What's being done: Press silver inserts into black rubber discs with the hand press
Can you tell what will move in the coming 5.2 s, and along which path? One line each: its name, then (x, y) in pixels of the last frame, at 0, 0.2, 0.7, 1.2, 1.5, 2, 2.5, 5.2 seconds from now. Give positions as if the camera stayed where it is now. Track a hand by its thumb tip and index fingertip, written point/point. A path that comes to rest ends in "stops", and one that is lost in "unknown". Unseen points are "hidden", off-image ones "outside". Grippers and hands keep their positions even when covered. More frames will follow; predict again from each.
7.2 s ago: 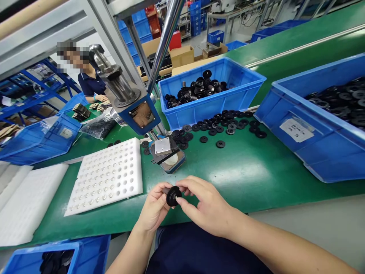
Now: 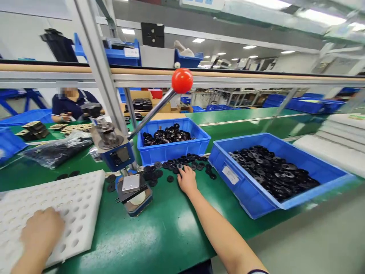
silver cylindrical insert: hidden hidden hidden hidden hidden (62, 212) (123, 226) hidden
right hand: (182, 174)/(181, 169) (181, 174)/(181, 169) (174, 179)/(173, 175) (174, 178)/(174, 176) (174, 179)/(175, 176) (174, 179)/(176, 175) (174, 177)/(175, 174) (180, 182)/(189, 171)

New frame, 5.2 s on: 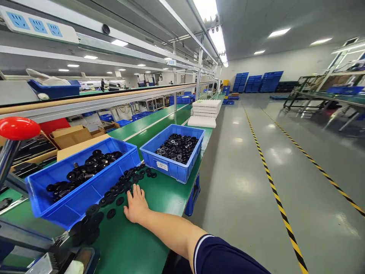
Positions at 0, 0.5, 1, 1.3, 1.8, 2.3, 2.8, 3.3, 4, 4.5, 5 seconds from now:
black rubber disc: hidden hidden (124, 193) (129, 199) (126, 205) (99, 222) (115, 256) (107, 271) (104, 273) (105, 272) outside
right hand: (124, 207)/(128, 190) (123, 205)/(127, 192) (126, 214)/(121, 209) (129, 212)/(125, 207) (129, 210)/(127, 213) (95, 227)/(91, 227) (109, 253)/(114, 256) (111, 271)/(98, 273) (113, 266)/(95, 270) (118, 273)/(93, 272) outside/(101, 262)

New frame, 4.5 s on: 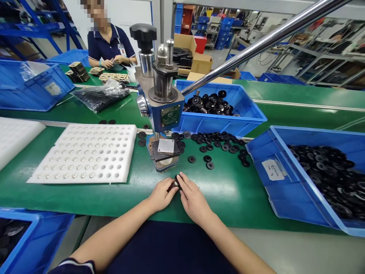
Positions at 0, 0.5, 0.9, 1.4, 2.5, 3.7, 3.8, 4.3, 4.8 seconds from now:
silver cylindrical insert: (173, 185) (171, 183) (170, 178) (170, 182) (170, 183) hidden hidden hidden (171, 185)
black rubber disc: (178, 181) (174, 180) (171, 177) (171, 182) (171, 182) (168, 184) (168, 184) (171, 185) (176, 182)
black rubber disc: hidden hidden (194, 175) (190, 180) (189, 179) (171, 184) (171, 185) (170, 186) (182, 181)
right hand: (182, 191)/(176, 175) (180, 193)/(179, 174) (196, 176)/(190, 171) (187, 181)/(189, 175) (185, 179)/(188, 174) (171, 188)/(168, 182) (171, 188)/(168, 184) (170, 191)/(171, 185) (180, 181)/(176, 179)

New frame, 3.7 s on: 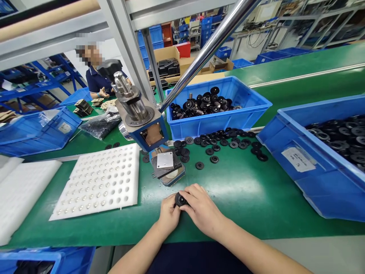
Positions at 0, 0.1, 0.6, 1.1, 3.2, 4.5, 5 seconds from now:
silver cylindrical insert: hidden hidden hidden (182, 200) (158, 155) stops
black rubber disc: (179, 199) (179, 200) (180, 200) (186, 197) (161, 153) stops
black rubber disc: (182, 199) (182, 200) (183, 200) (192, 194) (163, 151) stops
left hand: (182, 200)/(185, 203) (182, 200)/(185, 203) (182, 200)/(186, 202) (187, 201)/(186, 203) (165, 155)/(165, 155) (166, 155)/(163, 161) (166, 156)/(164, 159)
right hand: (183, 203)/(178, 197) (183, 204)/(179, 200) (183, 207)/(183, 200) (190, 195)/(186, 192) unknown

